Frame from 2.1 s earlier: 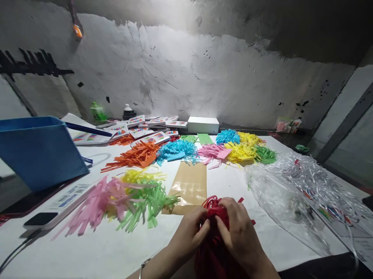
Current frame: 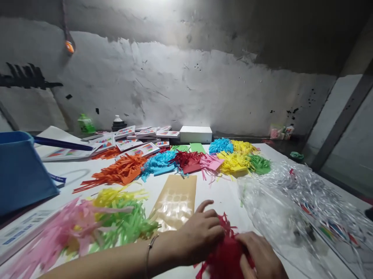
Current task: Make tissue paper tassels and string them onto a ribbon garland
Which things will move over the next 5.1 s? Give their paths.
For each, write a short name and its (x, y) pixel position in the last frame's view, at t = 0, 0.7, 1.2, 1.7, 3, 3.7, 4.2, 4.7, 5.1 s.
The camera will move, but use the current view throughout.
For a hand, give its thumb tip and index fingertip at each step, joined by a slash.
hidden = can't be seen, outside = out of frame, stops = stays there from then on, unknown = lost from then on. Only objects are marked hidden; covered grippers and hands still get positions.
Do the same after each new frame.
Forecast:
red tissue paper tassel: (226, 254) outside outside outside (195, 272) outside (188, 268) (185, 267) (187, 272)
left hand: (222, 237)/(227, 244) (209, 258)/(207, 215) (188, 240)/(196, 227) (208, 268)/outside unknown
right hand: (247, 255)/(233, 242) outside/(225, 267) outside/(241, 269) outside/(242, 254) outside/(227, 277) outside (208, 263)/(205, 273) (204, 259)/(197, 250) (203, 268)/(196, 270)

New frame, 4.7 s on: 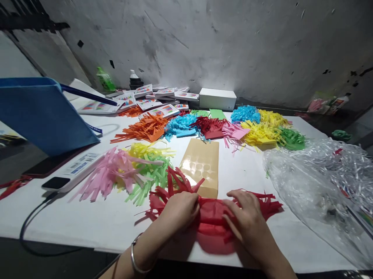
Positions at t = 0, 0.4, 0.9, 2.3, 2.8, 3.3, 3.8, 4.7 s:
red tissue paper tassel: (212, 213) (214, 217) (211, 222) (212, 227) (215, 233) (211, 231) (212, 233) (218, 231)
left hand: (195, 202)/(194, 211) (201, 209)/(204, 199) (194, 215)/(194, 212) (204, 227)/(204, 222) (203, 228)/(201, 237) (201, 225)/(203, 228) (208, 232)/(205, 237) (213, 224)/(209, 230)
right hand: (229, 211)/(223, 203) (229, 217)/(222, 217) (230, 234)/(219, 224) (223, 232)/(216, 233) (234, 234)/(227, 236) (223, 232)/(216, 235) (226, 240)/(216, 241) (226, 236)/(219, 235)

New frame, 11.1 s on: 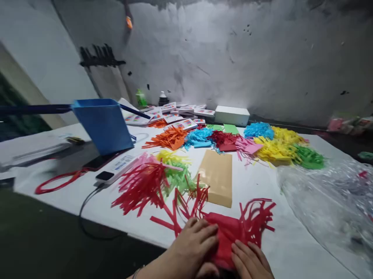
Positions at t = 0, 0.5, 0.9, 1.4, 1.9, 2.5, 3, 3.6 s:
red tissue paper tassel: (224, 236) (226, 237) (217, 235) (216, 234) (223, 236) (221, 227) (223, 252) (224, 246)
left hand: (219, 265)/(217, 238) (213, 225)/(224, 218) (203, 211)/(210, 204) (187, 195)/(188, 194) (211, 237)/(214, 244) (209, 215)/(209, 221) (215, 258)/(216, 261) (214, 240)/(217, 244)

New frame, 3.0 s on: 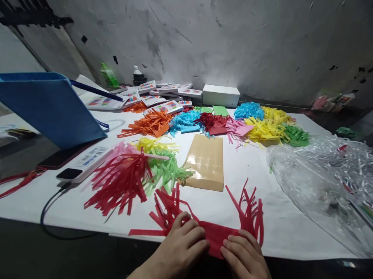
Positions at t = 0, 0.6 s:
left hand: (207, 244)/(209, 246) (206, 227)/(209, 230)
right hand: (231, 254)/(221, 250) (237, 238)/(225, 230)

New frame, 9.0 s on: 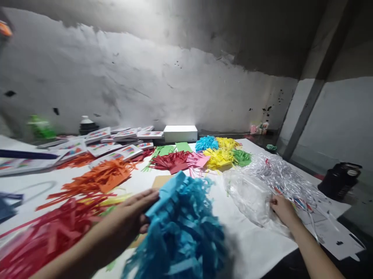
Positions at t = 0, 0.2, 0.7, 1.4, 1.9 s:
stack of blue fringed tissue paper: (181, 225) (188, 244) (190, 250) (194, 245) (193, 239)
left hand: (161, 194)/(158, 198) (175, 220)/(175, 223) (186, 262)/(188, 238) (183, 248)/(191, 248) (186, 257)/(190, 246)
right hand: (270, 200)/(272, 204) (274, 203)/(272, 197) (193, 261)/(187, 269) (194, 255)/(186, 252) (195, 251)/(187, 256)

